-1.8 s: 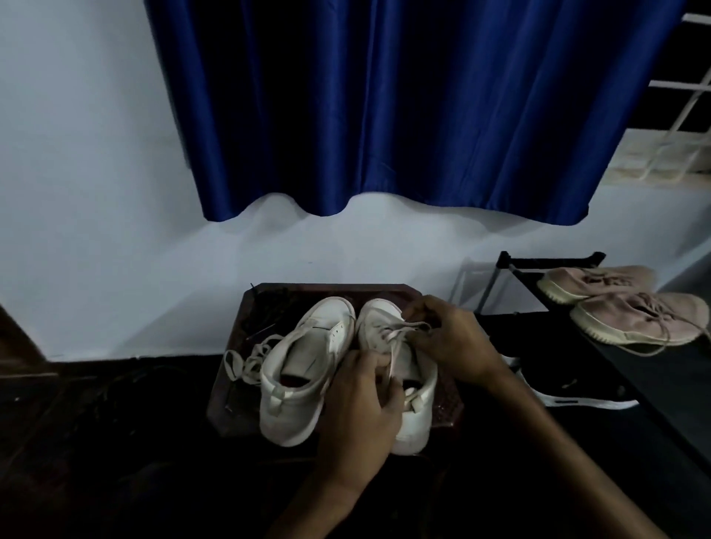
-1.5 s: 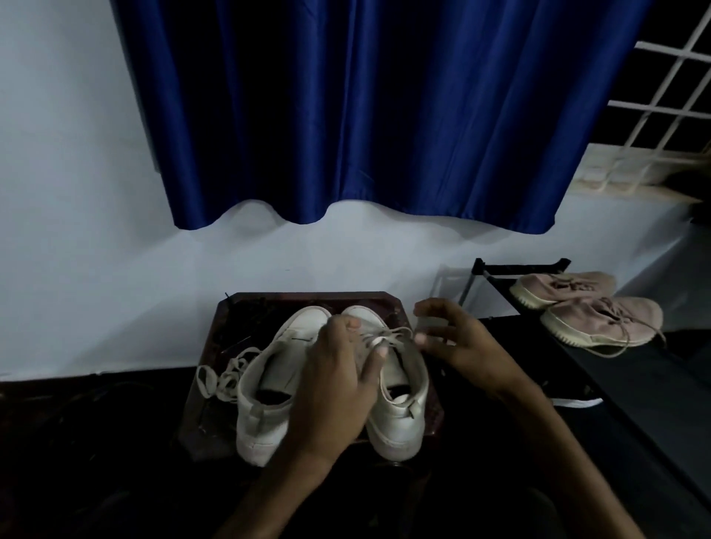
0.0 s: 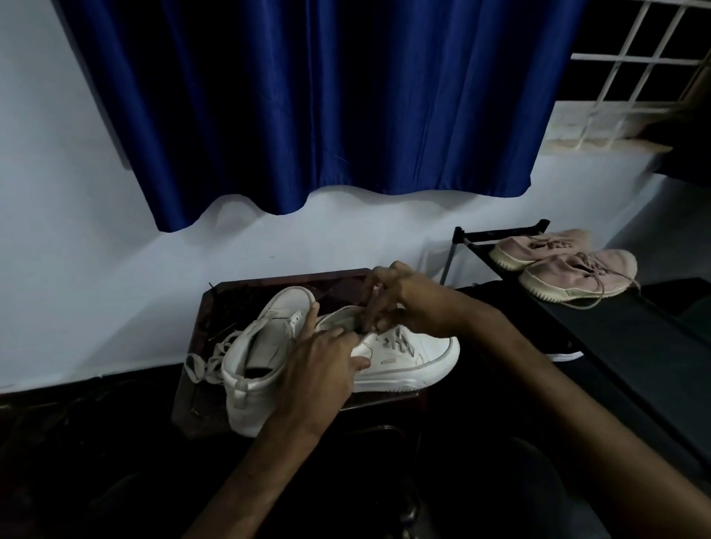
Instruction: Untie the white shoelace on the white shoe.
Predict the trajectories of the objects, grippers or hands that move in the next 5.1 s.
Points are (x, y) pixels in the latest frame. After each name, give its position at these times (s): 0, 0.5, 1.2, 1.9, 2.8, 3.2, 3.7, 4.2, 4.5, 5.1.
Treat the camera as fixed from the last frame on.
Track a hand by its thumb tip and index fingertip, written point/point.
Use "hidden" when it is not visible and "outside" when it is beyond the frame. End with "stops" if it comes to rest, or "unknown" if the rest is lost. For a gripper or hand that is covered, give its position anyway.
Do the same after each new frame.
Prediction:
white sneaker: (389, 361) (389, 357) (383, 345) (380, 343) (382, 342) (378, 345) (380, 341) (369, 333) (368, 316) (377, 360)
white shoelace: (394, 339) (395, 338) (381, 316) (387, 313) (382, 309) (385, 338) (386, 293) (348, 304) (344, 311) (353, 336)
left hand: (368, 366)/(358, 349) (372, 370)/(369, 338) (385, 340)/(384, 306) (381, 335)/(374, 308) (377, 352)/(382, 314) (373, 355)/(377, 322) (380, 361)/(385, 326) (387, 391)/(379, 367) (413, 329)/(407, 334) (318, 309)/(336, 327)
right hand: (376, 327)/(360, 327) (377, 332)/(363, 334) (396, 306)/(387, 298) (398, 307)/(401, 305) (397, 242)/(389, 236) (380, 328)/(371, 324) (392, 215)/(388, 214) (362, 284)/(362, 281) (393, 324)/(382, 318) (384, 322)/(372, 320)

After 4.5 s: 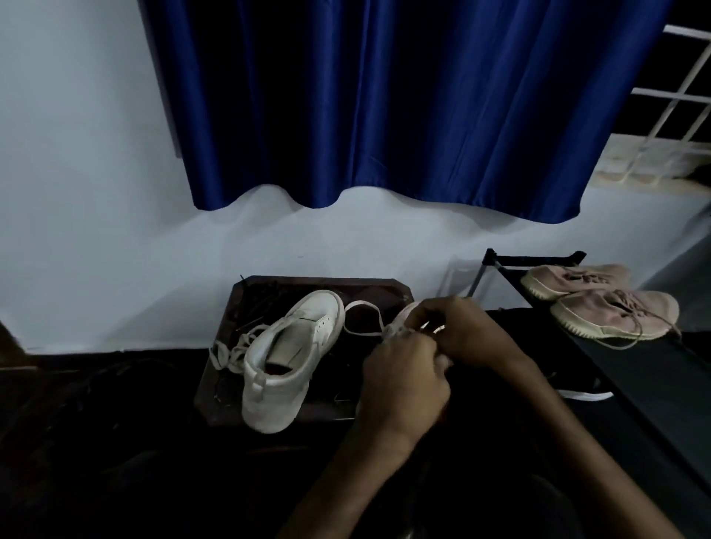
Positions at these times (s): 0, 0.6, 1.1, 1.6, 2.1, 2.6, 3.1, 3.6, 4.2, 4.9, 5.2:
white sneaker: (400, 328) (406, 372) (407, 379) (408, 365) (410, 365) (404, 364) (410, 362) (407, 364) (411, 371) (393, 364) (392, 368)
white shoelace: (372, 319) (381, 346) (393, 334) (396, 336) (411, 330) (392, 336) (409, 322) (396, 315) (374, 306) (405, 319) (405, 322)
left hand: (444, 347)/(437, 351) (350, 315)/(367, 335) (414, 347)/(373, 315) (419, 358)/(377, 348) (421, 359)/(380, 356) (421, 360)/(380, 355) (423, 357)/(382, 356) (416, 353)/(385, 355) (410, 328)/(400, 334) (385, 327)/(397, 327) (395, 334)/(404, 330)
right hand: (420, 339)/(410, 331) (411, 335)/(399, 332) (414, 327)/(413, 328) (423, 323)/(414, 314) (437, 301)/(434, 291) (410, 356)/(399, 338) (424, 273)/(432, 275) (402, 265)/(403, 269) (427, 348)/(420, 347) (405, 371)/(396, 353) (403, 366)/(409, 349)

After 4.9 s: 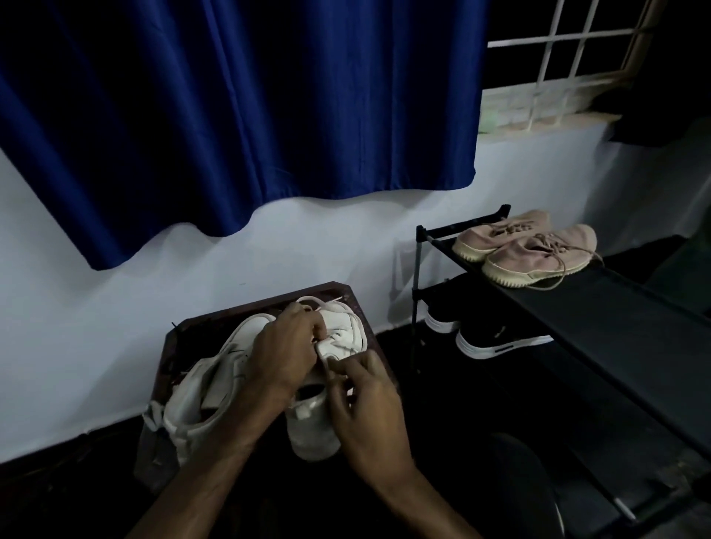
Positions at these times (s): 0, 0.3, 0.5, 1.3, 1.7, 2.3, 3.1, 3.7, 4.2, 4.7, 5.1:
white shoelace: (331, 322) (331, 325) (333, 326) (334, 333) (333, 336) (314, 322) (311, 331) (321, 331) (294, 326) (292, 340) (288, 340)
left hand: (314, 335)/(325, 333) (325, 340)/(332, 333) (320, 329)/(319, 329) (324, 328)/(321, 328) (309, 314)/(325, 301) (281, 284)/(282, 285) (287, 286)/(285, 289) (318, 310)/(312, 309) (269, 298)/(258, 293) (312, 386)/(313, 375) (314, 384)/(302, 393)
right hand: (331, 377)/(322, 361) (325, 373)/(331, 354) (322, 378)/(322, 363) (322, 376)/(326, 374) (321, 375)/(327, 373) (321, 373)/(326, 369) (319, 375)/(325, 366) (320, 376)/(326, 369) (322, 373)/(329, 370) (324, 352)/(331, 343) (325, 345)/(312, 340)

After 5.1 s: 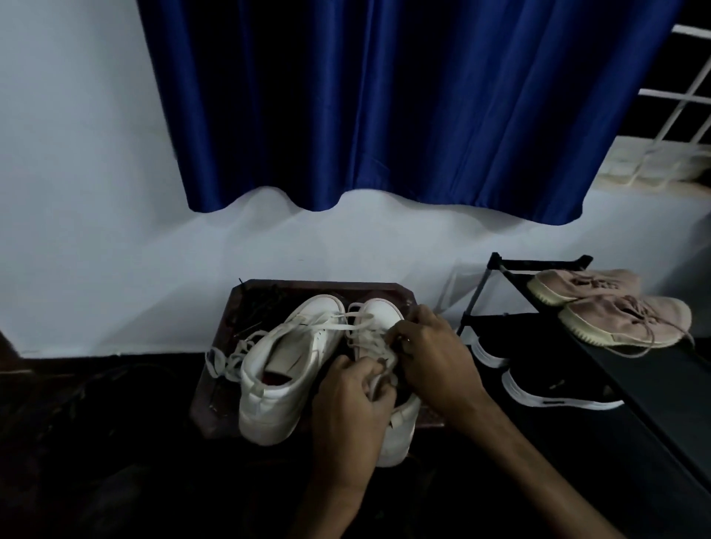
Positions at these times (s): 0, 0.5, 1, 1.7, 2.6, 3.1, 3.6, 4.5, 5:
white shoelace: (367, 331) (370, 336) (362, 335) (366, 342) (361, 333) (388, 351) (363, 341) (462, 397) (440, 318)
left hand: (388, 382)/(382, 388) (383, 387)/(378, 385) (381, 373)/(373, 366) (379, 372)/(373, 363) (379, 372)/(372, 361) (375, 374)/(369, 367) (378, 370)/(372, 366) stops
right hand: (399, 346)/(387, 337) (398, 369)/(396, 364) (387, 347)/(382, 347) (405, 358)/(399, 357) (382, 358)/(381, 332) (436, 354)/(437, 354) (397, 367)/(401, 371) (496, 341)/(489, 344) (432, 173)/(428, 181)

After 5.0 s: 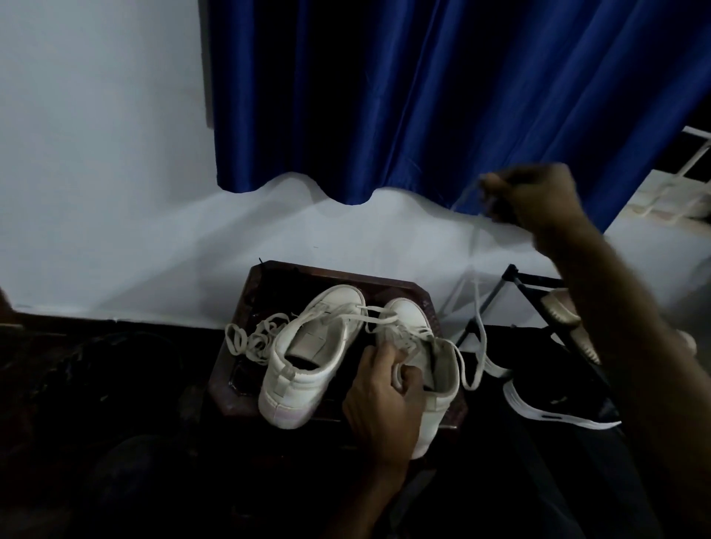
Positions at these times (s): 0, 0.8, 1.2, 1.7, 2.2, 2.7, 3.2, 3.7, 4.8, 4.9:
white shoelace: (475, 322) (406, 328) (404, 325) (380, 320) (396, 326) (410, 332) (410, 328) (401, 330) (421, 342) (409, 343)
left hand: (410, 368)/(405, 364) (418, 354)/(393, 331) (402, 332)/(390, 335) (391, 331)/(388, 343) (428, 365)/(433, 338) (417, 371)/(416, 348) (413, 365)/(407, 340) (413, 370)/(412, 354) stops
right hand: (487, 178)/(481, 185) (433, 353)/(423, 326) (443, 320)/(445, 316) (402, 336)/(402, 329) (437, 346)/(430, 337) (442, 355)/(441, 355) (436, 352)/(432, 355) (430, 341)/(417, 333) (435, 355)/(436, 353) (426, 353)/(429, 353)

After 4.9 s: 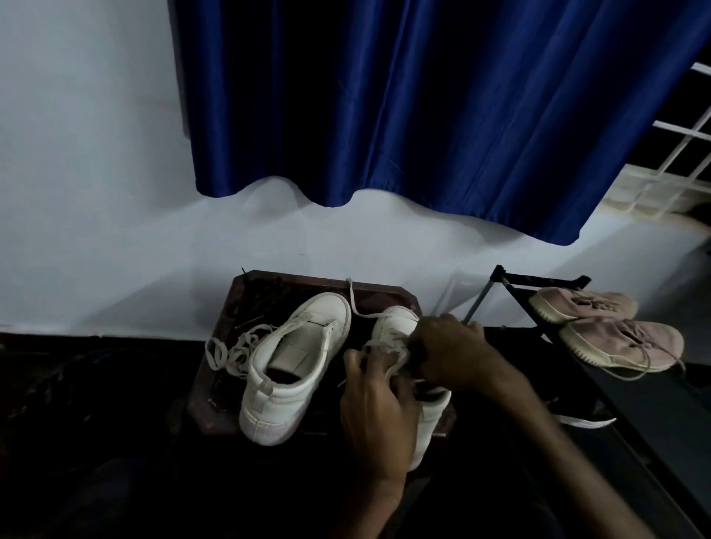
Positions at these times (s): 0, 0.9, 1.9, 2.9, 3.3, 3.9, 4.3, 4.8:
white sneaker: (411, 383) (416, 380) (419, 385) (421, 383) (425, 385) (422, 393) (424, 393) (412, 388)
white shoelace: (394, 350) (420, 359) (429, 355) (400, 249) (402, 342) (437, 348) (422, 348) (387, 325)
left hand: (398, 381)/(396, 364) (396, 380)/(398, 366) (395, 377)/(400, 362) (396, 377)/(401, 369) (397, 379)/(402, 363) (434, 345)/(430, 348) (418, 357)/(428, 352) (383, 299)/(381, 304)
right hand: (410, 361)/(413, 360) (426, 362)/(436, 364) (441, 347)/(443, 329) (352, 92)/(348, 106) (439, 277)/(425, 272) (442, 388)/(429, 361) (433, 395)/(429, 370) (424, 383)/(428, 373)

